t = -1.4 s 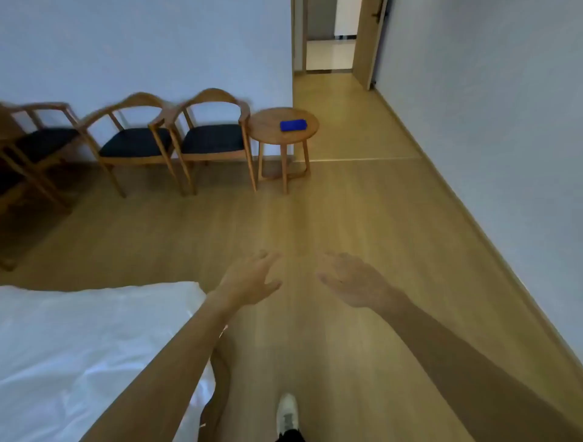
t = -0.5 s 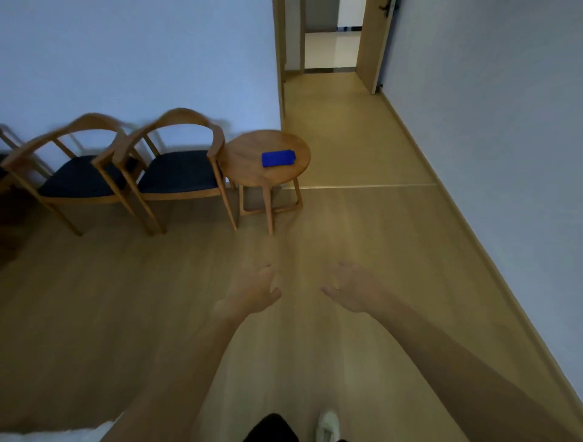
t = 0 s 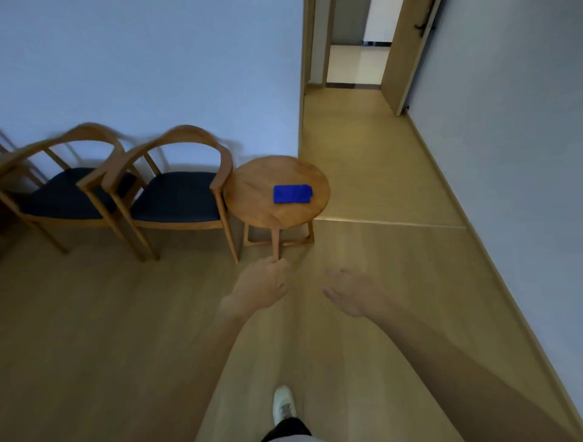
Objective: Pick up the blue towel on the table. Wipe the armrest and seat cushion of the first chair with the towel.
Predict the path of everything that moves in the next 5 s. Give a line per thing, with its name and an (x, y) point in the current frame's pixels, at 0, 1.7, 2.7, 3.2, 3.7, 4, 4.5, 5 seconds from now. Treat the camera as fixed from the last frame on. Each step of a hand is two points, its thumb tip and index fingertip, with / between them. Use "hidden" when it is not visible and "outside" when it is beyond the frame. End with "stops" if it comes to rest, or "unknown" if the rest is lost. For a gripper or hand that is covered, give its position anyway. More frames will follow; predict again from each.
blue towel: (292, 193) (290, 186) (282, 160) (212, 121) (144, 133) (129, 140) (117, 159) (115, 174)
left hand: (286, 282)/(286, 268) (275, 183)/(276, 180) (272, 156)/(273, 154) (202, 123)/(202, 121) (135, 141)/(132, 135) (119, 143)/(117, 139) (110, 157)/(103, 158) (100, 175)/(95, 182)
right hand: (323, 285)/(328, 274) (292, 176)/(293, 174) (288, 158)/(287, 153) (221, 124)/(219, 118) (152, 132)/(150, 128) (137, 137)/(134, 134) (120, 150)/(118, 147) (115, 161)/(114, 159)

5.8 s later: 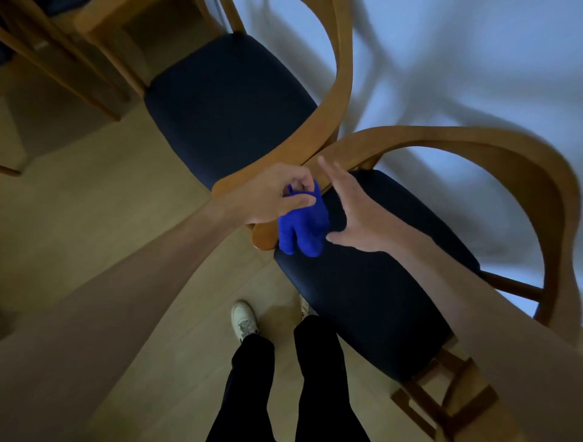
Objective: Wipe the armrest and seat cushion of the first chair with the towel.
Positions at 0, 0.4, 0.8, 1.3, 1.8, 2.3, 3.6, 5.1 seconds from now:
blue towel: (303, 221) (294, 216) (312, 218) (301, 213) (278, 244) (269, 229) (277, 217) (273, 225)
wooden armchair with dark cushion: (383, 269) (383, 269) (383, 269) (384, 268) (380, 273) (365, 277) (350, 284) (350, 284)
left hand: (314, 196)/(309, 199) (271, 230)/(260, 217) (259, 194)/(253, 182) (298, 225)/(267, 203) (278, 266)/(246, 239) (244, 224)/(248, 231) (241, 239)/(239, 225) (260, 213)/(260, 202)
right hand: (322, 238)/(320, 163) (304, 204)/(319, 201) (333, 206)/(341, 197) (327, 215)/(329, 215) (304, 245)/(305, 246) (291, 248)/(281, 196) (280, 246)/(271, 200) (284, 252)/(265, 212)

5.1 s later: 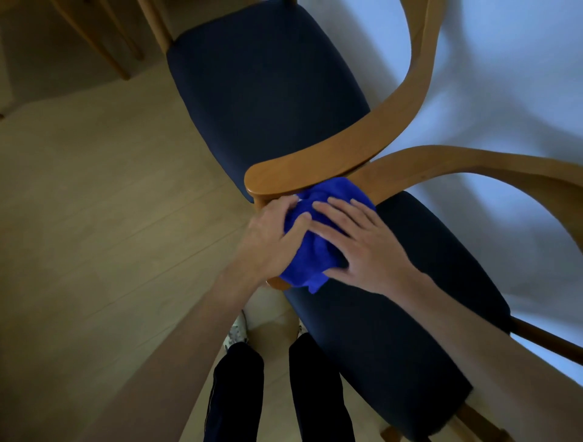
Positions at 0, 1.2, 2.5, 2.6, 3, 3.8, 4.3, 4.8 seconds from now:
blue towel: (316, 232) (340, 224) (397, 198) (393, 197) (322, 230) (253, 315) (300, 257) (402, 202)
left hand: (306, 214)/(303, 201) (355, 248)/(328, 198) (384, 215)/(381, 177) (386, 214)/(380, 178) (333, 260)/(304, 217) (234, 350)/(221, 340) (315, 278)/(279, 243) (384, 214)/(389, 174)
right hand: (321, 267)/(309, 214) (346, 257)/(334, 204) (407, 214)/(404, 174) (402, 213)/(403, 176) (338, 242)/(318, 200) (253, 329)/(229, 304) (311, 266)/(288, 229) (424, 206)/(414, 164)

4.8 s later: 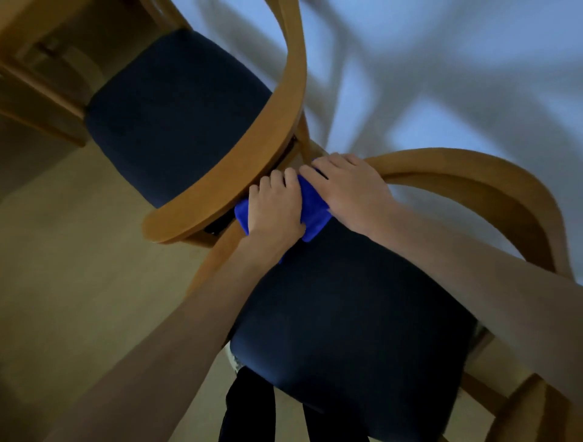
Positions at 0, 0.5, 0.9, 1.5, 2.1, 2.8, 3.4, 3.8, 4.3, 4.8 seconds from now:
blue towel: (309, 205) (362, 185) (308, 202) (443, 183) (365, 183) (542, 233) (440, 172) (507, 195) (535, 210) (564, 287)
left hand: (299, 221)/(288, 181) (352, 185)/(350, 165) (305, 221)/(285, 185) (426, 189)/(428, 158) (353, 185)/(348, 171) (540, 199)/(556, 197) (427, 186)/(427, 160) (489, 177)/(502, 162) (506, 222)/(546, 156) (521, 229)/(572, 190)
right hand: (331, 203)/(305, 165) (368, 201)/(379, 159) (326, 199)/(320, 178) (455, 186)/(474, 156) (384, 173)/(391, 160) (529, 246)/(564, 230) (458, 171)/(466, 148) (497, 203)/(525, 179) (504, 220)/(554, 170) (541, 264)/outside

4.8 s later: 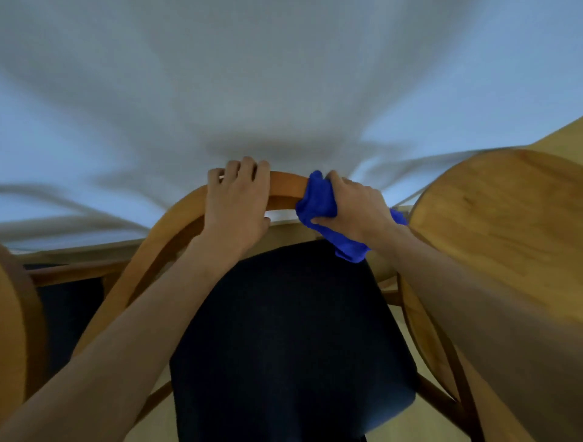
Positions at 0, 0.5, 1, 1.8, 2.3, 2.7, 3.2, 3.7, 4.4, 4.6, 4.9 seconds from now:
blue towel: (337, 217) (392, 249) (397, 252) (469, 355) (483, 384) (481, 372) (496, 420) (489, 423) (490, 413) (462, 345) (425, 283)
left hand: (267, 215)/(260, 168) (291, 205)/(289, 180) (295, 204)/(288, 171) (374, 269)/(414, 221) (396, 300)/(461, 265) (394, 300)/(462, 265) (401, 303)/(467, 269) (404, 303)/(466, 268) (401, 304)/(458, 271) (401, 298)/(459, 262) (393, 266)/(417, 222)
right hand: (312, 216)/(328, 185) (375, 241)/(407, 230) (377, 244)/(409, 234) (440, 350)/(496, 343) (458, 371)/(505, 373) (439, 348)/(497, 347) (468, 415)/(526, 404) outside/(530, 395) (465, 407)/(518, 383) (427, 326)/(483, 303) (389, 266)/(426, 234)

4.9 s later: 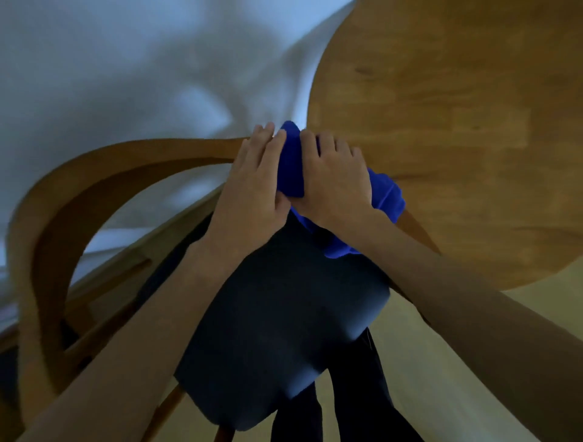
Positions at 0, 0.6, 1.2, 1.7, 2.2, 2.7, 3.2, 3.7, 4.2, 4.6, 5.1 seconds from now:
blue towel: (328, 191) (150, 181) (49, 309) outside outside outside (74, 355) (228, 332) (226, 290) (234, 300) (238, 327)
left hand: (279, 192)/(278, 132) (149, 281)/(126, 248) (46, 433)/(1, 430) outside outside outside (63, 385)/(35, 368) (244, 393)/(246, 385) (208, 303)/(191, 280) (214, 308)/(204, 309) (243, 362)/(238, 341)
right hand: (285, 191)/(308, 138) (115, 210)/(109, 155) (72, 362)/(30, 359) outside outside outside (98, 347)/(83, 317) (289, 360)/(280, 342) (238, 274)/(219, 228) (250, 282)/(242, 259) (281, 340)/(258, 306)

